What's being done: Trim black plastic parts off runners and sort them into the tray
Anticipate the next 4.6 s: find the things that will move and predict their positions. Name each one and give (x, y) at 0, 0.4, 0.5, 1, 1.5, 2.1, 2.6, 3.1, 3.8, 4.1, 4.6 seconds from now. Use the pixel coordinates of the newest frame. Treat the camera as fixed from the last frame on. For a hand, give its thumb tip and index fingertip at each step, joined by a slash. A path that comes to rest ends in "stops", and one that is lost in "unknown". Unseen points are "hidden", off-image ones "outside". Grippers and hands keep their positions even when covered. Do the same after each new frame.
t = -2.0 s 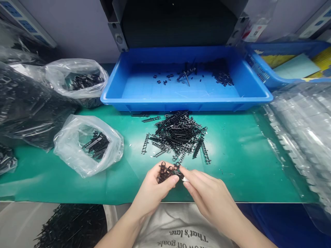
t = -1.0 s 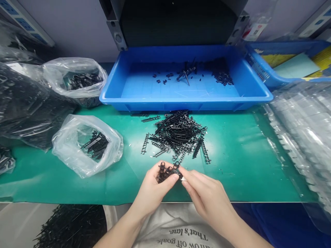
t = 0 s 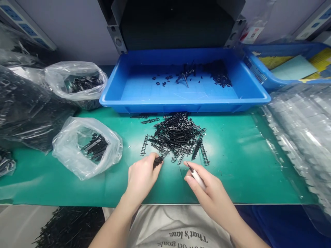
white and black utility knife: (197, 176) (194, 170) (194, 168) (195, 173) (188, 176) (184, 182) (181, 181) (197, 169) (199, 184) (196, 173) (185, 185)
bunch of black plastic strips: (157, 162) (159, 186) (161, 185) (165, 177) (162, 175) (163, 177) (162, 176) (155, 172) (170, 182) (165, 177) (163, 177)
black plastic ringed strip: (164, 154) (175, 176) (176, 177) (178, 172) (175, 169) (176, 173) (175, 171) (164, 167) hidden hidden hidden
black plastic ringed strip: hidden hidden hidden hidden hidden (188, 165) (188, 165) (188, 165) (184, 193) (179, 174) (176, 176)
left hand: (159, 161)/(157, 162) (166, 184)/(161, 187) (169, 186)/(163, 188) (180, 182)/(175, 172) (173, 175)/(172, 173) (176, 177)/(175, 176) (174, 175)/(172, 177) (167, 170)/(165, 174) (188, 201)/(177, 189) (180, 182)/(176, 178) (180, 180)/(174, 179)
right hand: (189, 176)/(182, 164) (184, 170)/(178, 166) (183, 168)/(177, 168) (183, 173)/(176, 169) (190, 180)/(179, 163) (186, 184)/(176, 170) (183, 183)/(175, 169) (191, 171)/(195, 168) (184, 184)/(190, 195) (193, 176)/(183, 171) (186, 187)/(175, 175)

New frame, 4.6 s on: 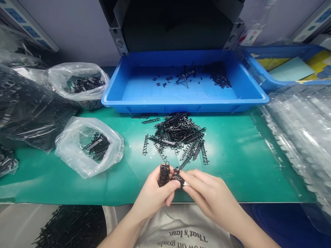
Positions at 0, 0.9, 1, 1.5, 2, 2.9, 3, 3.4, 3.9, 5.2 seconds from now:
white and black utility knife: (185, 183) (181, 182) (181, 182) (215, 172) (206, 171) (186, 184) (186, 183) (185, 183) (196, 165) (188, 179)
bunch of black plastic strips: (164, 176) (164, 175) (163, 175) (183, 168) (169, 185) (164, 177) (164, 177) (164, 176) (161, 175) (164, 172)
black plastic ringed strip: (185, 163) (185, 163) (185, 163) (186, 161) (188, 181) (178, 174) (178, 174) (178, 174) (174, 173) hidden
black plastic ringed strip: hidden hidden hidden hidden (189, 152) (189, 152) (189, 152) (189, 152) (189, 152) (179, 171)
left hand: (180, 178)/(174, 178) (178, 175)/(172, 176) (177, 175)/(172, 176) (181, 170)/(180, 166) (178, 187)/(173, 193) (178, 180)/(176, 175) (178, 179)/(177, 175) (177, 178)/(174, 178) (176, 176)/(173, 174) (177, 176)/(176, 173)
right hand: (186, 185)/(176, 173) (184, 184)/(175, 173) (184, 185)/(175, 173) (205, 168)/(198, 161) (194, 169)/(189, 172) (189, 186)/(177, 172) (189, 186)/(177, 172) (188, 186)/(177, 173) (192, 167)/(188, 155) (191, 182)/(179, 171)

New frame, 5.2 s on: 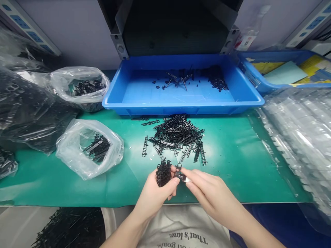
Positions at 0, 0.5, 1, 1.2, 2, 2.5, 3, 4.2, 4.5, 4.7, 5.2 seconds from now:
white and black utility knife: (187, 180) (186, 181) (184, 181) (183, 180) (186, 165) (189, 179) (187, 173) (195, 166) (195, 151) (202, 155) (199, 175)
bunch of black plastic strips: (163, 173) (165, 174) (164, 174) (163, 174) (160, 169) (165, 173) (161, 171) (156, 168) (158, 168) (158, 168) (160, 167)
black plastic ringed strip: (197, 153) (197, 153) (197, 153) (197, 153) (184, 162) (176, 167) (173, 173) (167, 173) hidden hidden hidden
black plastic ringed strip: hidden hidden hidden hidden hidden hidden hidden hidden hidden (192, 149) (181, 167)
left hand: (176, 176)/(175, 174) (178, 176)/(175, 173) (176, 175)/(175, 174) (176, 174)/(175, 175) (171, 170)/(172, 168) (178, 173)/(175, 174) (173, 172)/(173, 173) (170, 167)/(170, 170) (171, 169)/(169, 166) (172, 170)/(170, 164) (176, 168)/(173, 166)
right hand: (190, 182)/(178, 172) (188, 182)/(178, 171) (188, 184)/(177, 171) (187, 183)/(177, 170) (183, 170)/(186, 166) (186, 177)/(183, 173) (190, 176)/(180, 167) (186, 168)/(188, 157) (192, 154)/(198, 155) (201, 157)/(204, 162) (186, 173)/(190, 181)

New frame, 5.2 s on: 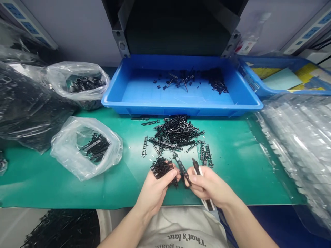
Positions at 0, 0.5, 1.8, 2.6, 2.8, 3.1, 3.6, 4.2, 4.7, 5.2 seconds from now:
white and black utility knife: (201, 177) (192, 189) (188, 181) (193, 174) (192, 174) (200, 180) (196, 188) (199, 181) (186, 191) (185, 191)
bunch of black plastic strips: (161, 168) (163, 171) (165, 175) (102, 145) (102, 143) (99, 147) stops
black plastic ringed strip: (182, 169) (175, 175) (177, 180) hidden hidden hidden hidden hidden hidden hidden
black plastic ringed strip: hidden (186, 167) (186, 167) (185, 169) (186, 169) (186, 181) (175, 183) (183, 188) (177, 183) (177, 182)
left hand: (177, 169)/(174, 167) (177, 172)/(174, 170) (179, 179)/(177, 182) (103, 148)/(103, 143) (112, 144)/(106, 135) (121, 154)/(119, 151) (176, 177)/(174, 181) (187, 197)/(183, 191) (180, 187)/(176, 184) (180, 187)/(176, 186)
right hand: (188, 175)/(191, 183) (181, 185)/(187, 196) (191, 183)/(181, 171) (188, 174)/(194, 178) (191, 174)/(195, 181) (188, 183)/(194, 190) (181, 190)/(185, 196) (186, 179)/(186, 185) (188, 194)/(175, 180) (188, 193)/(176, 179)

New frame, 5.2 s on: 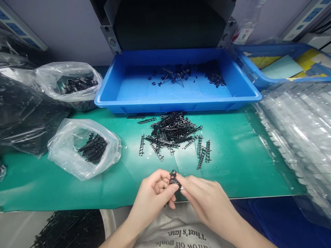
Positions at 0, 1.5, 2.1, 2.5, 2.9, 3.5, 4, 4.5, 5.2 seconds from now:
white and black utility knife: (182, 188) (196, 191) (186, 181) (186, 182) (184, 181) (223, 150) (222, 165) (194, 189) (189, 178)
black plastic ringed strip: (174, 179) (166, 178) (166, 180) (167, 182) (167, 182) (162, 178) (158, 177) (164, 182) (162, 180)
black plastic ringed strip: (208, 151) (180, 174) (179, 172) (179, 172) (177, 173) (170, 172) (163, 171) (172, 173) (172, 172)
black plastic ringed strip: (201, 159) (201, 159) (201, 159) (201, 159) (201, 159) (209, 152) (194, 159) (180, 170) (179, 168)
left hand: (177, 184)/(173, 183) (178, 173)/(179, 174) (178, 178)/(177, 174) (178, 178)/(177, 175) (177, 177)/(176, 176) (174, 174)/(170, 175) (176, 168)/(176, 170) (181, 170)/(183, 169) (182, 174)/(181, 174)
right hand: (185, 189)/(173, 176) (184, 192)/(180, 186) (189, 183)/(178, 170) (188, 184)/(178, 170) (186, 185)/(177, 171) (219, 149)/(216, 147) (205, 164)/(204, 165) (182, 185)/(189, 193) (192, 180)/(178, 167)

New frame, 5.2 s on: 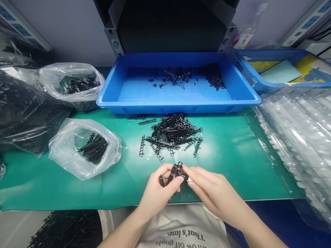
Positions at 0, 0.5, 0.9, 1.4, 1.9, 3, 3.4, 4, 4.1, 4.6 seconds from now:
white and black utility knife: (189, 179) (189, 179) (187, 179) (189, 173) (202, 156) (215, 164) (213, 165) (211, 180) (206, 182) (200, 183)
black plastic ringed strip: (162, 181) (162, 181) (162, 181) (160, 179) (159, 180) (158, 181) (161, 175) (158, 173) (159, 173) (162, 175)
black plastic ringed strip: (172, 174) (172, 174) (170, 174) (164, 171) hidden hidden hidden hidden hidden hidden
black plastic ringed strip: (179, 169) (180, 170) (180, 170) (172, 167) (172, 169) (173, 169) (169, 172) hidden hidden hidden
black plastic ringed strip: (198, 146) (198, 146) (198, 146) (198, 146) (201, 146) (200, 155) (198, 155) (189, 164) (185, 168) (178, 169)
left hand: (182, 176)/(181, 176) (181, 176)/(181, 177) (179, 174)/(179, 177) (174, 168)/(174, 173) (173, 168)/(177, 171) (173, 172)/(180, 166) (168, 172)/(177, 170) (173, 169)/(167, 182) (172, 167)/(171, 181) (177, 170)/(178, 168)
right hand: (191, 182)/(178, 169) (192, 181)/(180, 169) (190, 181)/(179, 169) (189, 174)/(182, 162) (197, 157)/(200, 158) (205, 163)/(205, 162) (204, 163)/(204, 163) (196, 169)/(195, 169) (192, 172)/(191, 172) (188, 182)/(184, 182)

